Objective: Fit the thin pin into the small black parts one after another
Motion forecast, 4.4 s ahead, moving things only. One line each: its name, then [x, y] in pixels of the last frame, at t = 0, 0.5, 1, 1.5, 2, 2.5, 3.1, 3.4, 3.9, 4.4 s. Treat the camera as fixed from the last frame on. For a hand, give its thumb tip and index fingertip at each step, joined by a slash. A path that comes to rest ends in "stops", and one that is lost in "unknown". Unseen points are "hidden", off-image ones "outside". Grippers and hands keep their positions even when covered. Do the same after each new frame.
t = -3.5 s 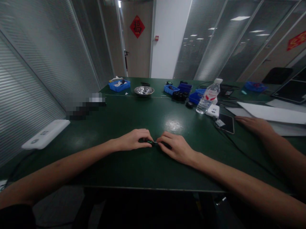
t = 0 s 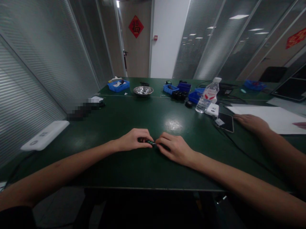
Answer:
thin metal pin: [155, 144] [155, 143] [155, 141] [156, 140] [157, 139] stops
left hand: [152, 148]/[154, 144] [151, 147]/[154, 142] [151, 147]/[156, 142] [151, 148]/[157, 142] [148, 142]/[158, 139] [149, 140]/[156, 137] [151, 151]/[156, 147] [150, 143]/[148, 149] [149, 136]/[152, 141] [148, 135]/[152, 139]
right hand: [160, 147]/[156, 145] [159, 146]/[156, 144] [160, 145]/[157, 143] [161, 144]/[157, 142] [162, 143]/[158, 141] [162, 142]/[159, 141] [163, 140]/[161, 139] stops

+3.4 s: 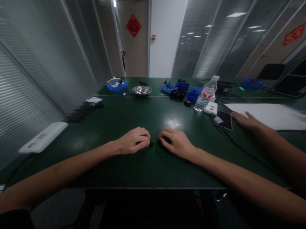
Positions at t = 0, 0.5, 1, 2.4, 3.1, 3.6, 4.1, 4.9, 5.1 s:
small black part: [150, 144] [149, 143] [149, 143] [150, 143] [147, 138] [116, 112] [96, 109] hidden hidden
left hand: [148, 143]/[147, 148] [148, 136]/[151, 140] [146, 134]/[151, 139] [149, 144]/[152, 142] [145, 140]/[150, 137] [115, 113]/[117, 111] [98, 111]/[97, 106] [99, 109]/[98, 108] [99, 109]/[98, 109]

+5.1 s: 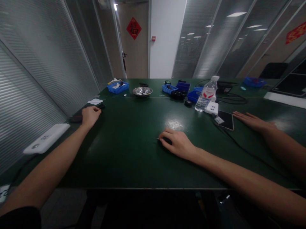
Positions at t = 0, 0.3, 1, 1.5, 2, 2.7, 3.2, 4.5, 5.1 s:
small black part: hidden hidden hidden hidden [103, 111] [151, 139] [151, 140] stops
left hand: [100, 110]/[100, 111] [101, 111]/[100, 112] [101, 111]/[100, 112] [101, 113]/[103, 112] [104, 112]/[105, 112] [149, 140]/[151, 138] [150, 143]/[152, 139] [150, 146]/[154, 142] [151, 146]/[155, 143]

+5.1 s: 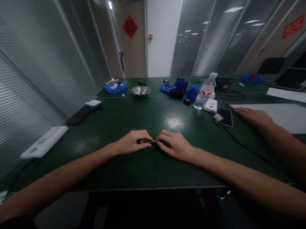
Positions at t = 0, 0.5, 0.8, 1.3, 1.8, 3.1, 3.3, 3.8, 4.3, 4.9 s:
small black part: [149, 141] [150, 140] [150, 140] [151, 141] [151, 142] [151, 143] [151, 143] [149, 140] [108, 114] [89, 114]
left hand: [150, 146]/[154, 143] [150, 143]/[152, 140] [150, 143]/[152, 140] [150, 145]/[154, 141] [149, 146]/[155, 140] [148, 138]/[150, 136] [148, 140]/[150, 137] [147, 140]/[150, 138] [107, 115]/[107, 113] [91, 115]/[87, 113]

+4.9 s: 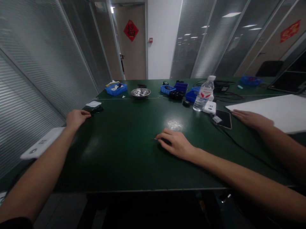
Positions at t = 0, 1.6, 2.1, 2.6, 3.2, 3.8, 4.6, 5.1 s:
small black part: hidden hidden hidden hidden hidden hidden [112, 115] [149, 138]
left hand: [91, 116]/[88, 114] [93, 116]/[90, 117] [92, 115]/[90, 117] [93, 116]/[89, 115] [93, 115]/[89, 116] [93, 115]/[89, 118] [111, 116]/[113, 115] [147, 139]/[149, 137]
right hand: [161, 142]/[157, 139] [161, 141]/[157, 139] [161, 141]/[157, 138] [161, 141]/[157, 139] [162, 138]/[159, 136] [163, 137]/[160, 135] [162, 137]/[167, 138] [161, 139]/[169, 140]

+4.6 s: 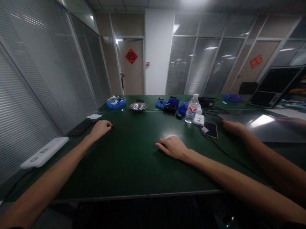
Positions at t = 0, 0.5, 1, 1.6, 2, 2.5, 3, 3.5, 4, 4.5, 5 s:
small black part: [112, 126] [146, 146] [150, 150] [150, 150] [150, 150] [150, 151] [151, 150] [150, 149] [148, 147] stops
left hand: [111, 127]/[113, 127] [144, 147]/[146, 145] [150, 153]/[153, 148] [151, 154]/[154, 150] [151, 154]/[154, 151] [151, 153]/[154, 150] [151, 152]/[155, 150] [151, 152]/[155, 150] [150, 150]/[153, 148] [149, 147]/[152, 145] [148, 147]/[151, 145]
right hand: [158, 145]/[162, 146] [157, 147]/[165, 149] [157, 150]/[164, 150] [156, 151]/[163, 150] [157, 151]/[164, 150] [156, 150]/[163, 149] [156, 149]/[163, 149] [156, 150]/[160, 149] [155, 148]/[158, 148] [154, 146]/[155, 147] [154, 145]/[155, 148]

